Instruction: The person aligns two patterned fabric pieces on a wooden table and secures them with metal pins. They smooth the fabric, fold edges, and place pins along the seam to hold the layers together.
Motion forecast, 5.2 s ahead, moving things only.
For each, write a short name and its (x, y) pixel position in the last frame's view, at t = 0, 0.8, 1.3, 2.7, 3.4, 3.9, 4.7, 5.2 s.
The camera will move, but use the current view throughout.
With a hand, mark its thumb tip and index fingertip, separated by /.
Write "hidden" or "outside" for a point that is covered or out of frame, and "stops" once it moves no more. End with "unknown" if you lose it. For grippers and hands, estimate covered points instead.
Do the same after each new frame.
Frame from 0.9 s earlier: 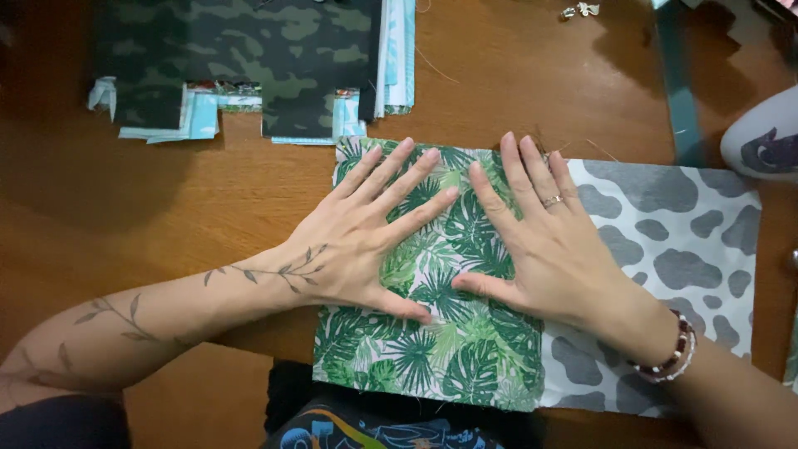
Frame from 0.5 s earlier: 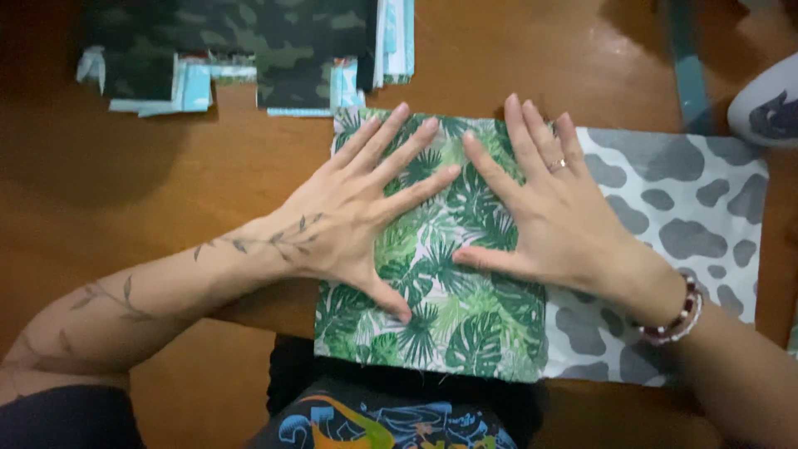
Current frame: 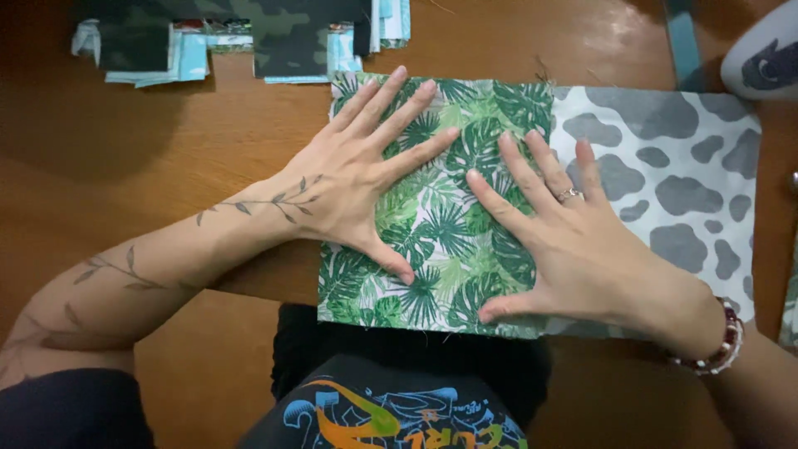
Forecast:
left hand: (410, 286)/(458, 129) (400, 283)/(455, 128) (543, 238)/(556, 128) (525, 271)/(542, 118) (525, 271)/(552, 118) (525, 270)/(554, 115) (525, 199)/(543, 115) (525, 205)/(546, 114)
right hand: (481, 325)/(470, 174) (539, 288)/(540, 170) (561, 237)/(586, 128) (533, 220)/(548, 114) (533, 219)/(550, 114) stops

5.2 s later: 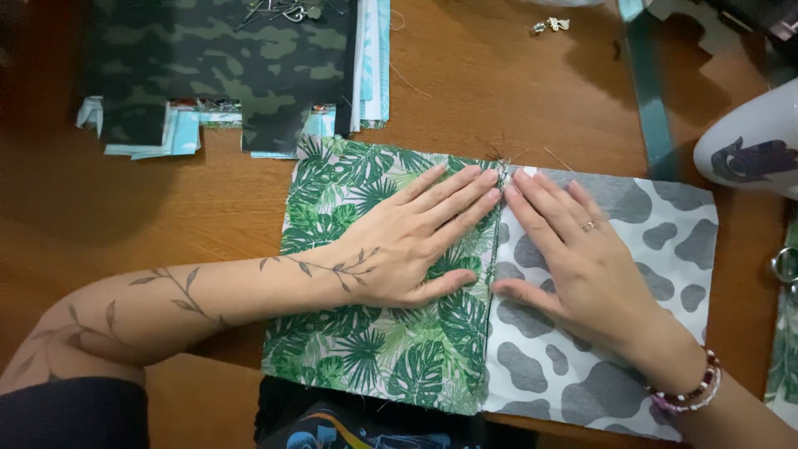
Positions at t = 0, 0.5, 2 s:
left hand: (476, 278)/(499, 192) (477, 281)/(503, 191) (471, 332)/(501, 196)
right hand: (493, 286)/(508, 191) (493, 285)/(507, 192) (514, 300)/(549, 193)

